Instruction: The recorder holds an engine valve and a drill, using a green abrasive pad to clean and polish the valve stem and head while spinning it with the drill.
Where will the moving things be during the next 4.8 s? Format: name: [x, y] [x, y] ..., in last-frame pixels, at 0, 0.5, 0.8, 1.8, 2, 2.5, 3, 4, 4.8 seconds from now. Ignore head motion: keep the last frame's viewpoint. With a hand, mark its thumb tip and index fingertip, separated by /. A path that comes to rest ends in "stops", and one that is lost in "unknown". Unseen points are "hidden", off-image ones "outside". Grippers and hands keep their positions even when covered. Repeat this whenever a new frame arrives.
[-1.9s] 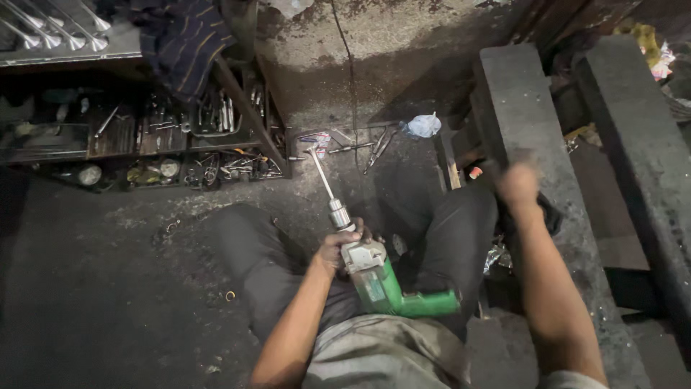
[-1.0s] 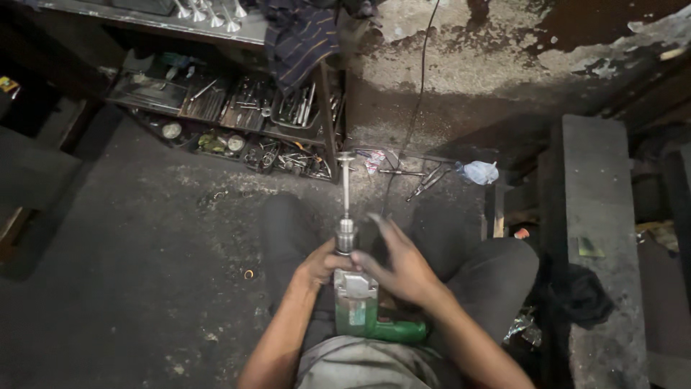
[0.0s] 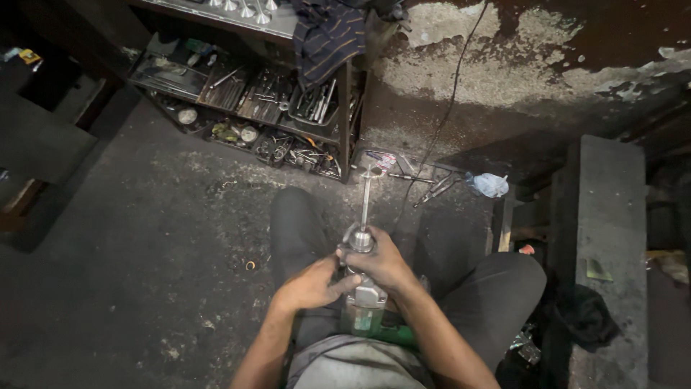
green electric drill: [366, 299] [366, 299] [364, 301] [357, 291] [357, 290] [358, 281] [360, 282] [354, 305] [360, 274]
steel engine valve: [367, 197] [370, 199] [369, 201] [363, 200] [364, 198] [358, 191] [362, 195] [395, 215] [395, 215]
left hand: [360, 280]/[351, 256] [356, 273]/[352, 259] [354, 274]/[351, 260] [383, 264]/[378, 261] [383, 256]/[376, 252] [385, 246]/[380, 246] [360, 244]/[351, 230] [378, 133]/[381, 138] [359, 228]/[354, 223]
right hand: [341, 255]/[346, 239] [347, 257]/[346, 244] [346, 257]/[346, 245] [337, 306]/[353, 271] [344, 300]/[356, 265] [342, 293]/[359, 263] [345, 296]/[365, 266] [341, 317]/[367, 276] [344, 285]/[368, 259]

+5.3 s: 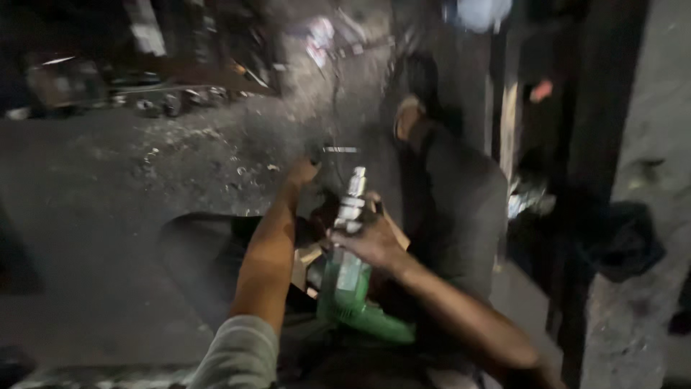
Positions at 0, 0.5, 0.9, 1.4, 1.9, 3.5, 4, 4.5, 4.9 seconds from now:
green electric drill: [349, 259] [338, 274] [333, 271] [334, 281] [352, 255] [369, 224] [370, 214] [366, 210] [364, 215]
steel engine valve: [338, 150] [338, 150] [294, 131] [291, 158] [289, 184] hidden hidden hidden hidden
steel engine valve: hidden hidden hidden hidden hidden hidden hidden outside [310, 122]
left hand: [315, 168]/[311, 156] [288, 115]/[284, 98] [292, 133]/[284, 120] [297, 141]/[294, 134] [294, 188]/[281, 180] outside outside outside [342, 156]/[335, 137]
right hand: [327, 237]/[332, 223] [324, 294]/[334, 264] [313, 290]/[327, 264] [315, 302]/[334, 268] [328, 258]/[340, 248] [356, 237]/[376, 210] [356, 227]/[378, 198] [353, 223]/[373, 196] [352, 228]/[372, 198]

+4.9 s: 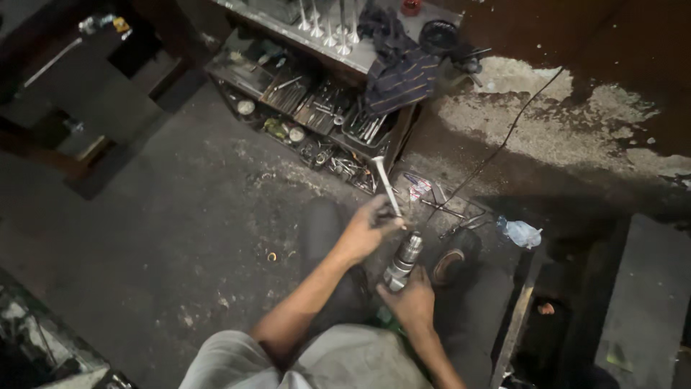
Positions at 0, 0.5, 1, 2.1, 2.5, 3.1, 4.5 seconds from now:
green electric drill: [395, 279] [393, 282] [393, 281] [381, 267] [382, 266] [389, 263] [372, 297]
steel engine valve: [389, 188] [418, 205] [422, 214] [364, 197] [363, 196] [398, 152] [411, 200]
green abrasive pad: [618, 356] [618, 356] [618, 356] [618, 356] [618, 356] [618, 356] [620, 340]
left hand: [403, 222]/[403, 206] [418, 236]/[415, 215] [413, 263]/[417, 238] [395, 244]/[386, 238] [397, 241]/[387, 234] [404, 230]/[406, 222] [382, 277]/[396, 263]
right hand: [380, 286]/[407, 267] [378, 290]/[407, 275] [374, 285]/[403, 270] [404, 304]/[409, 287] [401, 302]/[409, 289] [391, 322]/[400, 295] [615, 339]/[619, 343]

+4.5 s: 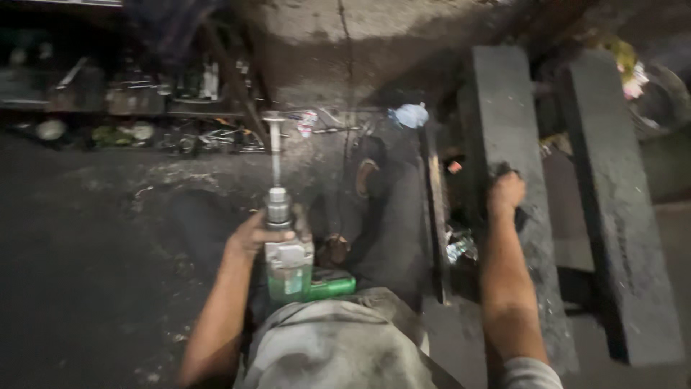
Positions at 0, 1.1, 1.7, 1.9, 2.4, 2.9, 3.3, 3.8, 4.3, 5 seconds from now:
steel engine valve: [275, 149] [272, 174] [278, 164] [280, 162] [282, 165] [277, 169] stops
green abrasive pad: [503, 171] [214, 195] [221, 203] [223, 205] [249, 163] [211, 179] [194, 189] [198, 191] [219, 195] [210, 168]
left hand: [288, 239]/[296, 218] [302, 237]/[293, 233] [304, 242]/[300, 229] [302, 243]/[299, 227] [305, 244]/[300, 230] [308, 249]/[298, 233] [306, 253]/[306, 235] [304, 254]/[306, 236] [306, 252]/[307, 233] [304, 251]/[304, 238]
right hand: [504, 171]/[507, 173] [266, 166]/[257, 171] [268, 180]/[265, 186] [269, 182]/[266, 188] [301, 152]/[291, 150] [278, 158]/[259, 159] [260, 161]/[251, 166] [265, 163]/[257, 174] [270, 162]/[264, 180] [274, 148]/[264, 133]

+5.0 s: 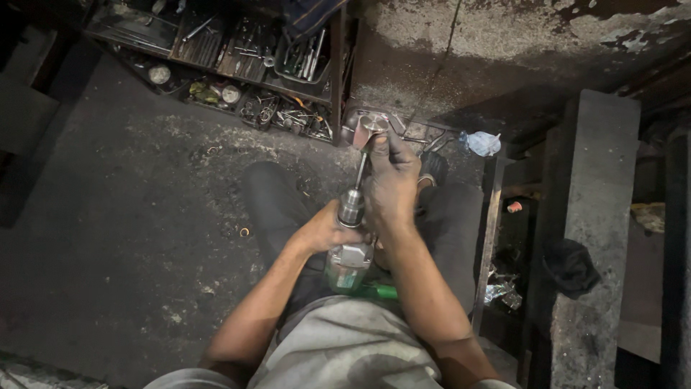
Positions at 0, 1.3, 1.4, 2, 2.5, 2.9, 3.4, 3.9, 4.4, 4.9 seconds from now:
green electric drill: [350, 259] [348, 276] [347, 276] [347, 277] stops
steel engine valve: [365, 153] [366, 191] [365, 191] [361, 204] [359, 204] [356, 210] [357, 210] [355, 211] stops
green abrasive pad: [364, 134] [254, 151] [247, 152] hidden [268, 148] hidden hidden hidden hidden hidden
left hand: [363, 240]/[366, 228] [362, 266]/[366, 253] [361, 266]/[365, 253] [361, 269]/[366, 254] [361, 269]/[366, 253] [357, 273]/[360, 258] [359, 273]/[364, 256] [358, 271]/[364, 255] stops
right hand: [377, 134]/[369, 117] [359, 170]/[350, 169] [358, 175]/[354, 177] [356, 199]/[356, 195] [339, 186]/[353, 180] [353, 202]/[341, 185] [336, 197]/[334, 190] [334, 198]/[341, 183] [351, 207]/[338, 182] [337, 204]/[340, 200]

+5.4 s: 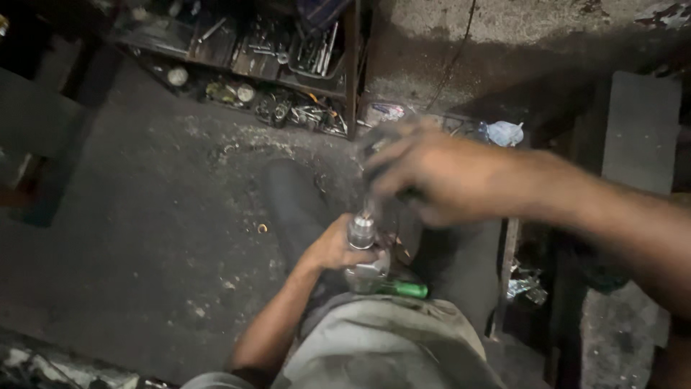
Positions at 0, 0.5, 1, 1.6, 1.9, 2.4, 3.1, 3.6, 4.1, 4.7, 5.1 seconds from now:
green electric drill: [367, 271] [375, 265] [377, 261] [373, 258] [364, 262] [364, 265] [364, 270] [366, 260] [361, 266] [358, 267] [353, 261]
steel engine valve: [369, 201] [357, 182] [346, 177] [350, 181] [344, 181] [350, 185] [351, 195] [358, 184] [365, 195] [366, 188] [348, 167]
green abrasive pad: [378, 146] [577, 117] [624, 207] stops
left hand: [377, 254]/[379, 238] [383, 258]/[380, 240] [381, 254]/[378, 237] [381, 252]/[376, 239] [379, 251]/[373, 237] [379, 256]/[373, 242] [377, 262]/[372, 250] [355, 237]/[372, 220] [338, 240]/[366, 217] [342, 242]/[369, 217] [354, 224]/[362, 212]
right hand: [412, 198]/[378, 190] [576, 132]/[588, 121] [658, 210]/[656, 220] [393, 269]/[400, 247] [387, 280]/[387, 241] [397, 284]/[402, 276] [393, 293]/[387, 266] [395, 266]/[394, 249] [347, 243]/[343, 219] [349, 242]/[346, 215] [363, 234]/[373, 206]

